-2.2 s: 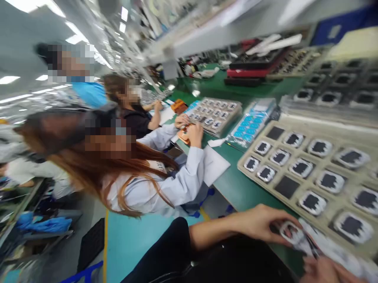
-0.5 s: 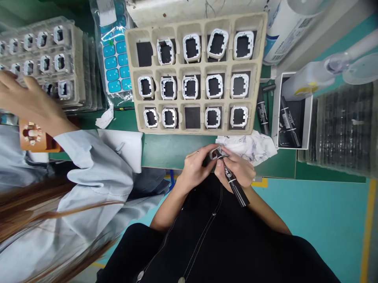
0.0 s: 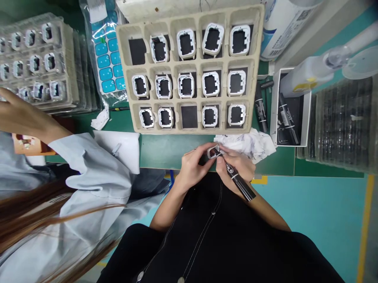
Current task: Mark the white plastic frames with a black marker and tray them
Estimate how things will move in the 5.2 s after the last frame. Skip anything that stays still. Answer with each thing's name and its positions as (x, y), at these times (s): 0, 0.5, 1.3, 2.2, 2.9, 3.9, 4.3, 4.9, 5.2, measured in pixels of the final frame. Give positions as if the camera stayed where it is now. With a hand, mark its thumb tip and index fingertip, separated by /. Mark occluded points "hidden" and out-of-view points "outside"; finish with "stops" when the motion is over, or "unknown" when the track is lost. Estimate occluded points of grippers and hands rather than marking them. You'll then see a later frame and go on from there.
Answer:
black marker: (237, 178) (241, 175) (242, 175) (242, 175) (245, 177) (246, 178) (246, 177) (250, 176) (251, 175)
white plastic frame: (213, 153) (213, 151) (213, 152) (213, 153) (212, 155) (212, 154) (213, 155) (207, 157) (188, 118)
left hand: (214, 155)/(216, 145) (215, 156)/(216, 145) (215, 156)/(215, 145) (215, 156)/(216, 145) (222, 163)/(215, 145) (220, 161)/(216, 146) (222, 164)/(216, 145) (217, 166)/(207, 142) (195, 133)/(189, 107)
right hand: (217, 156)/(217, 158) (220, 156)/(220, 158) (220, 155)/(221, 158) (220, 154)/(220, 157) (222, 160)/(226, 162) stops

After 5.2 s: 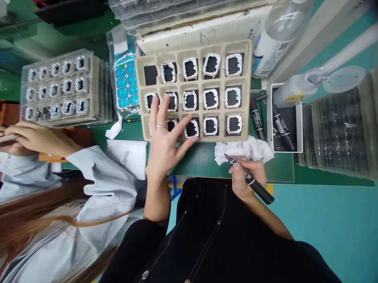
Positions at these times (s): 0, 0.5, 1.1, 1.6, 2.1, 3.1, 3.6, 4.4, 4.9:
white plastic frame: (211, 126) (210, 131) (195, 167) (210, 159) (214, 156) (208, 159) (207, 159) (216, 157) (219, 157)
left hand: (197, 141)/(191, 118) (214, 140)/(214, 139) (217, 169)/(201, 163) (220, 169)/(217, 150) (219, 161)/(213, 147) (211, 171)/(208, 148) (212, 166)/(205, 152) (220, 165)/(217, 150) (221, 164)/(222, 148)
right hand: (231, 166)/(238, 166) (231, 165)/(238, 165) (231, 165)/(237, 165) (230, 165)/(236, 165) (230, 165)/(236, 164) (229, 166)/(235, 165) (230, 166)/(236, 165) (223, 166)/(229, 166) unknown

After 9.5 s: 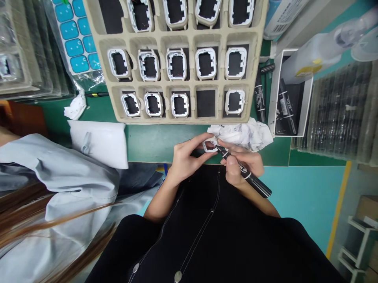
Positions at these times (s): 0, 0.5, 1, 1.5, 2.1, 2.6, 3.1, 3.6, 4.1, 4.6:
black marker: (246, 173) (241, 171) (243, 177) (251, 175) (248, 174) (247, 174) (247, 173) (242, 168) stops
white plastic frame: (210, 145) (210, 146) (212, 145) (204, 146) (209, 104) stops
white plastic frame: (234, 101) (234, 101) (234, 101) (234, 101) (235, 102) (235, 114) (186, 144) (208, 141) (211, 143) (211, 144)
left hand: (218, 153)/(215, 136) (218, 154)/(213, 132) (219, 154)/(214, 130) (211, 152)/(206, 126) (225, 116)/(233, 108) (230, 123)/(229, 125) (198, 164)/(183, 136) (214, 149)/(211, 133) (213, 149)/(214, 136) (211, 149)/(215, 137)
right hand: (223, 157)/(231, 155) (218, 154)/(224, 154) (224, 161)/(229, 160) (233, 160)/(240, 159) (228, 158)/(237, 157) (228, 159)/(235, 157) (228, 158)/(235, 157) (220, 151)/(225, 152) (218, 149)/(219, 149) (219, 148)/(220, 151)

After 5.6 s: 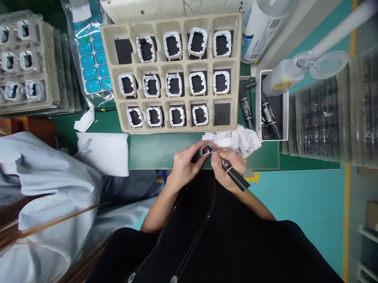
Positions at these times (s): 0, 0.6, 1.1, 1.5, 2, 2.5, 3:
black marker: (230, 170) (231, 171) (233, 176) (232, 177) (236, 172) (244, 170) (240, 166)
white plastic frame: (206, 150) (205, 151) (205, 150) (204, 150) (204, 150) (222, 139) (224, 115)
left hand: (207, 154)/(209, 144) (209, 155)/(207, 143) (214, 160)/(207, 141) (210, 155)/(207, 142) (208, 156)/(206, 140) (228, 148)/(228, 122) (198, 105)/(200, 91)
right hand: (213, 153)/(212, 156) (213, 154)/(213, 158) (215, 160)/(217, 163) (214, 161)/(215, 165) (217, 157)/(223, 155) (224, 151)/(227, 154) (222, 151)/(227, 153)

